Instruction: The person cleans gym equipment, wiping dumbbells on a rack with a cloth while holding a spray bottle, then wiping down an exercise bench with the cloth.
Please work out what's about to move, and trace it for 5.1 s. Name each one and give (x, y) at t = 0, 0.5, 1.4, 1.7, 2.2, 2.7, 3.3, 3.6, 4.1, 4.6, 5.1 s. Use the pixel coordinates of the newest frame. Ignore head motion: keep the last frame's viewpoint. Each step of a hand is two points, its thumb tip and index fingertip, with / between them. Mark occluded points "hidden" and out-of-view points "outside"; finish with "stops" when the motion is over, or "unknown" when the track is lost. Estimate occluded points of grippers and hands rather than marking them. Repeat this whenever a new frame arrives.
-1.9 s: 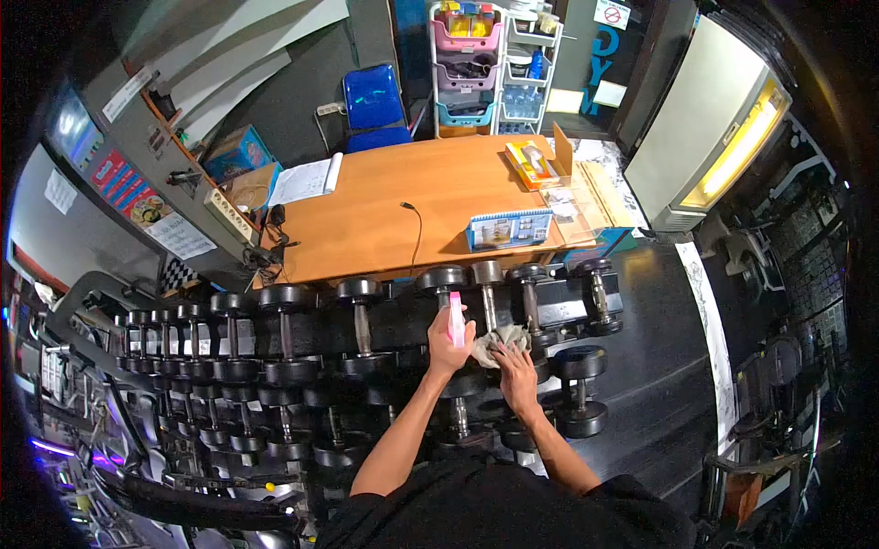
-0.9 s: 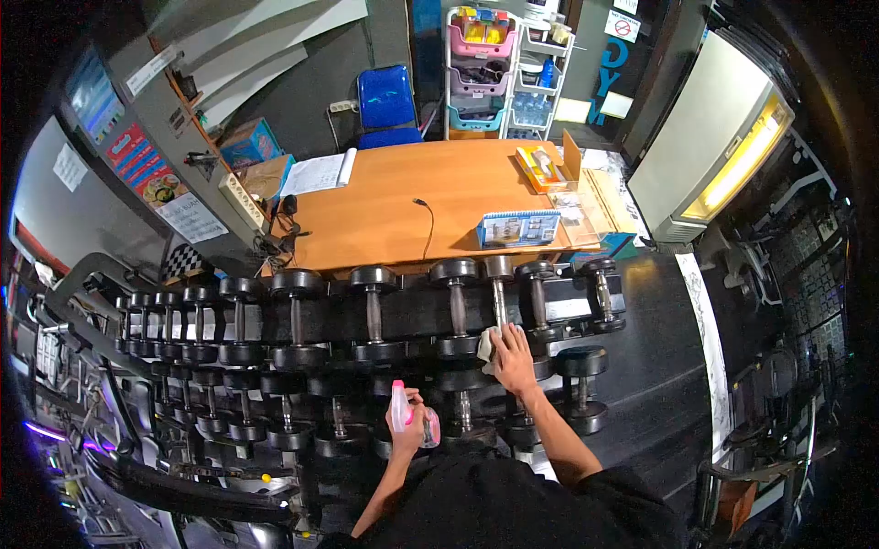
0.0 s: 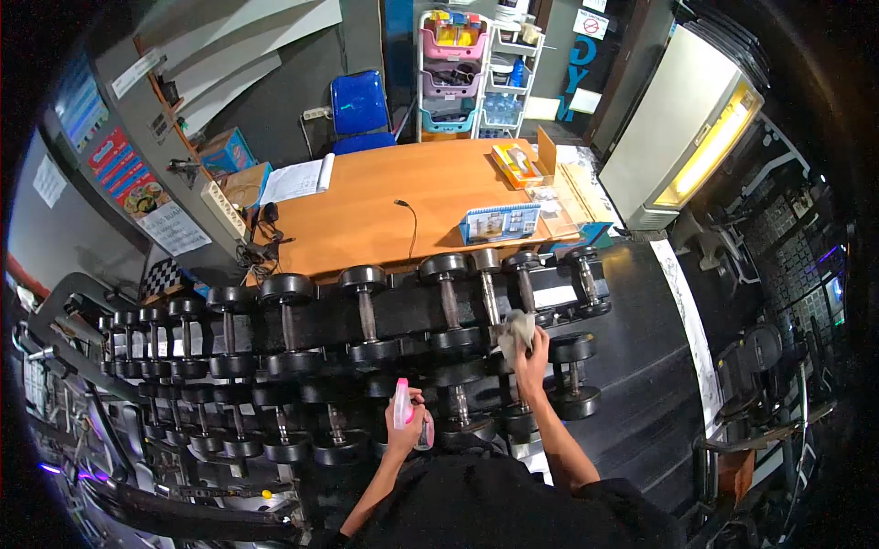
pink and clear spray bottle: (409, 413) (417, 424) (467, 399) (452, 394) (442, 390) (438, 391) (437, 389) (447, 384) (442, 391) (439, 396) (456, 405)
grey cleaning cloth: (516, 336) (505, 327) (502, 329) (517, 339) (510, 321) (503, 318) (509, 341) (491, 326) (507, 374) (502, 358) (500, 352)
left hand: (422, 402)/(418, 388) (427, 413)/(424, 399) (482, 392)/(482, 379) (467, 387)/(466, 374) (455, 382)/(453, 368) (452, 382)/(450, 367) (451, 380)/(447, 365) (462, 376)/(460, 361) (457, 384)/(455, 371) (454, 387)/(452, 377) (473, 396)/(474, 389)
right hand: (519, 336)/(529, 324) (494, 338)/(499, 316) (501, 346)/(500, 326) (531, 324)/(535, 311) (515, 325)/(514, 304) (497, 335)/(502, 306) (517, 362)/(506, 342) (491, 343)/(485, 327) (523, 364)/(512, 361) (519, 347)/(509, 343) (514, 339)/(500, 336)

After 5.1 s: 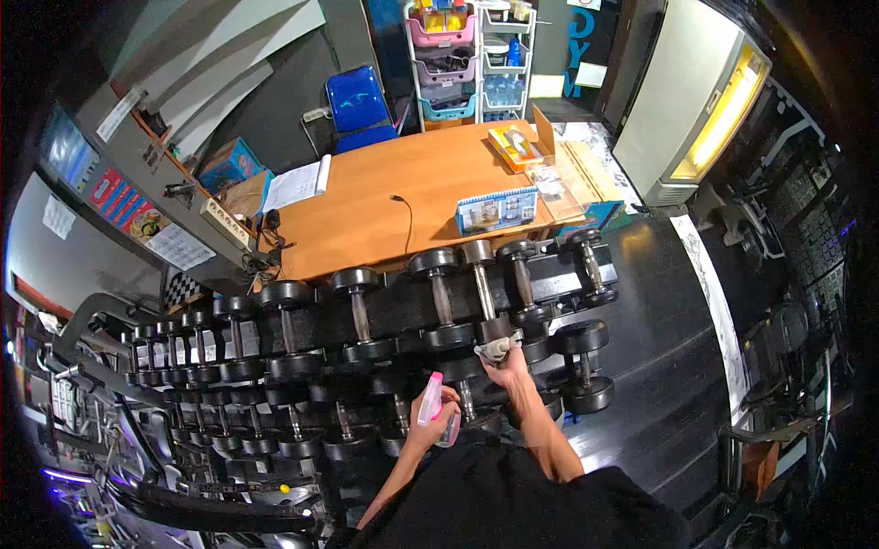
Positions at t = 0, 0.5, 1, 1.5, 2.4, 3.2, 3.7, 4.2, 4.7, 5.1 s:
pink and clear spray bottle: (435, 408) (438, 408) (428, 403) (404, 407) (398, 410) (411, 403) (410, 403) (411, 400) (441, 375) (468, 339)
grey cleaning cloth: (497, 347) (490, 348) (488, 360) (492, 354) (476, 320) (481, 353) (475, 325) (500, 357) (525, 363) (532, 358)
left hand: (453, 399)/(454, 392) (456, 400)/(456, 393) (447, 394)/(446, 387) (420, 400)/(419, 391) (415, 402)/(412, 392) (429, 394)/(428, 384) (427, 395)/(426, 385) (426, 392)/(426, 383) (462, 363)/(459, 347) (491, 326)/(486, 320)
right hand: (512, 334)/(496, 330) (495, 334)/(485, 330) (503, 344)/(486, 342) (506, 340)/(489, 336) (483, 337)/(473, 322) (488, 361)/(488, 339) (481, 338)/(475, 319) (511, 372)/(507, 351) (527, 372)/(533, 354) (533, 366)/(539, 349)

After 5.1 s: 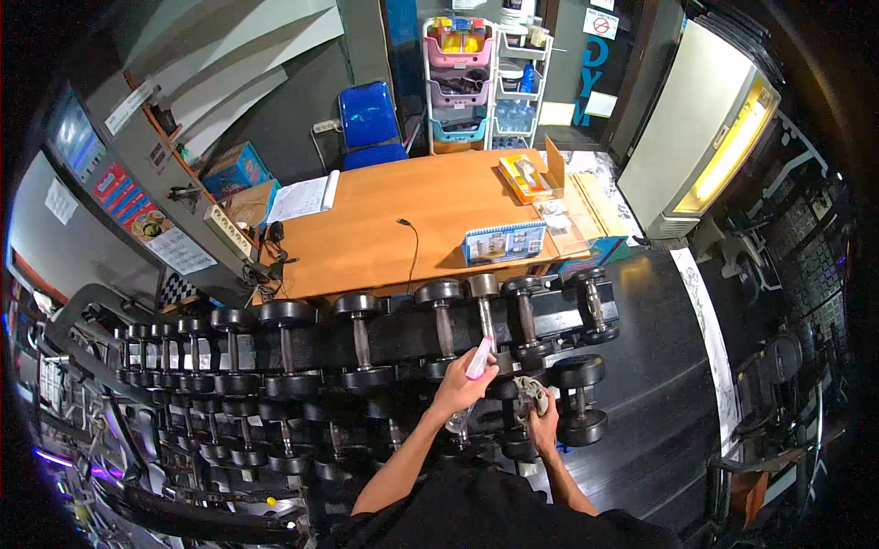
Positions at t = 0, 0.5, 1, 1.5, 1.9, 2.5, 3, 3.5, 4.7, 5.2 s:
pink and clear spray bottle: (472, 376) (473, 382) (453, 391) (434, 401) (427, 405) (427, 410) (426, 418) (429, 419) (404, 428) (376, 427)
grey cleaning cloth: (532, 394) (543, 343) (508, 284) (519, 264) (506, 266) (524, 294) (544, 305) (510, 311) (499, 331) (488, 343)
left hand: (496, 365)/(492, 359) (497, 372)/(492, 365) (475, 381)/(471, 372) (455, 391)/(452, 381) (446, 393)/(441, 384) (446, 399)/(443, 389) (447, 408)/(443, 397) (449, 409)/(446, 398) (423, 416)/(420, 407) (394, 417)/(392, 408)
right hand: (532, 402)/(539, 386) (541, 350)/(551, 332) (520, 292)/(508, 279) (523, 262)/(530, 253) (506, 270)/(508, 256) (530, 305)/(535, 284) (545, 296)/(555, 293) (519, 304)/(519, 297) (500, 332)/(507, 317) (488, 344)/(498, 330)

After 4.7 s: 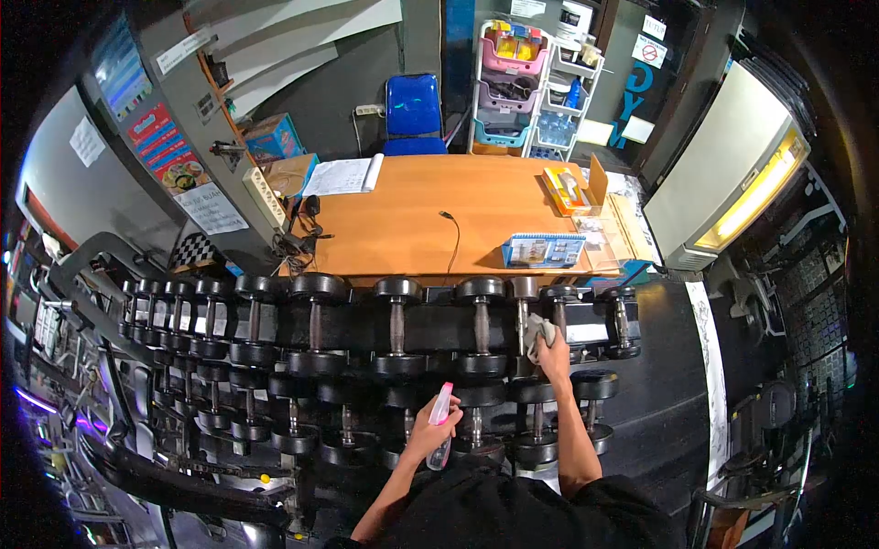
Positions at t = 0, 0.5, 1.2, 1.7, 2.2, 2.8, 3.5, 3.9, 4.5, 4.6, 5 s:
pink and clear spray bottle: (439, 419) (410, 415) (397, 417) (447, 429) (505, 456) (491, 502) outside outside outside outside outside
grey cleaning cloth: (538, 334) (527, 344) (523, 356) (564, 316) (557, 322) (561, 321) (554, 506) outside outside outside outside
left hand: (461, 408)/(458, 399) (430, 406)/(429, 397) (418, 411)/(418, 400) (470, 421)/(468, 410) (521, 442)/(514, 431) (504, 484)/(494, 476) outside outside outside outside outside
right hand: (540, 335)/(547, 321) (528, 345)/(538, 332) (527, 360)/(536, 352) (563, 324)/(568, 309) (566, 327)/(567, 311) (564, 328)/(565, 309) (564, 498)/(553, 491) outside outside outside outside

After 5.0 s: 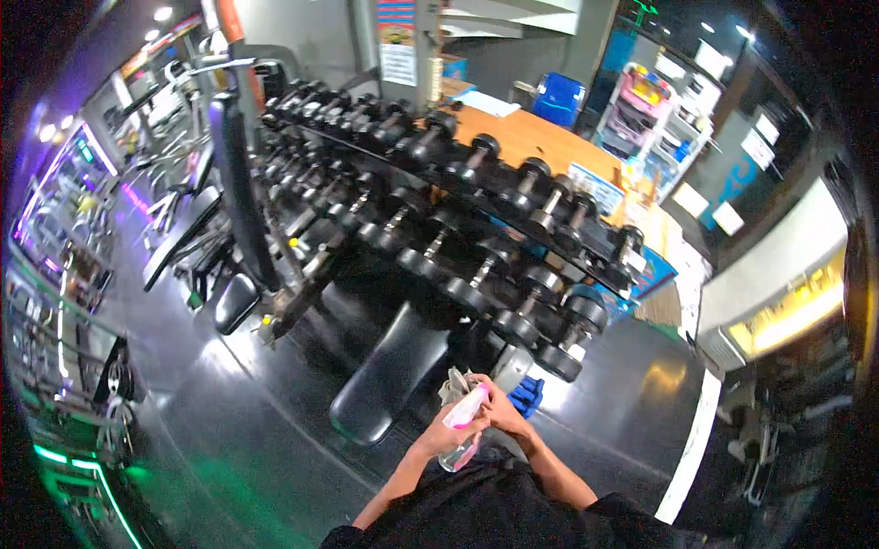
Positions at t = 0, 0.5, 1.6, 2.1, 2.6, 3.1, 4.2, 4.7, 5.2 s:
pink and clear spray bottle: (464, 421) (482, 391) (653, 391) (683, 411) (677, 340) (655, 266) (642, 244) stops
grey cleaning cloth: (455, 387) (542, 376) (641, 328) (680, 341) (663, 285) (633, 198) (607, 204) (602, 183) (597, 202)
left hand: (486, 419)/(489, 405) (505, 388)/(504, 373) (658, 379)/(647, 372) (683, 400)/(676, 393) (676, 329)/(666, 317) (652, 257)/(645, 247) (639, 234)/(631, 228) stops
right hand: (467, 402)/(467, 374) (565, 371)/(559, 364) (648, 314)/(637, 316) (684, 325)/(674, 333) (666, 274)/(657, 278) (635, 194)/(625, 191) (613, 204)/(607, 195) (608, 187)/(603, 174) (603, 201)/(597, 194)

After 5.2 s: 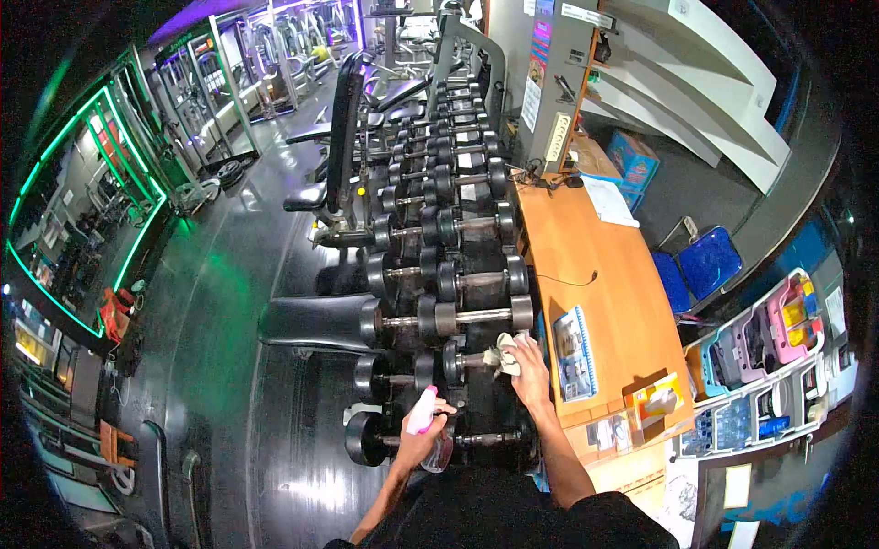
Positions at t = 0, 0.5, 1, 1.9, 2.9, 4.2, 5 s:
pink and clear spray bottle: (427, 421) (434, 421) (434, 421) (427, 438) (433, 430) (407, 447) (316, 496)
grey cleaning cloth: (505, 354) (541, 357) (537, 337) (538, 359) (500, 326) (501, 376) (408, 460)
left hand: (443, 411)/(445, 398) (450, 413)/(452, 397) (449, 411)/(449, 396) (443, 427)/(442, 408) (449, 424)/(449, 405) (423, 437)/(421, 418) (330, 491)/(328, 473)
right hand: (520, 363)/(511, 345) (549, 351)/(556, 342) (534, 344)/(542, 334) (537, 360)/(543, 352) (521, 338)/(511, 325) (503, 385)/(496, 378) (418, 453)/(411, 442)

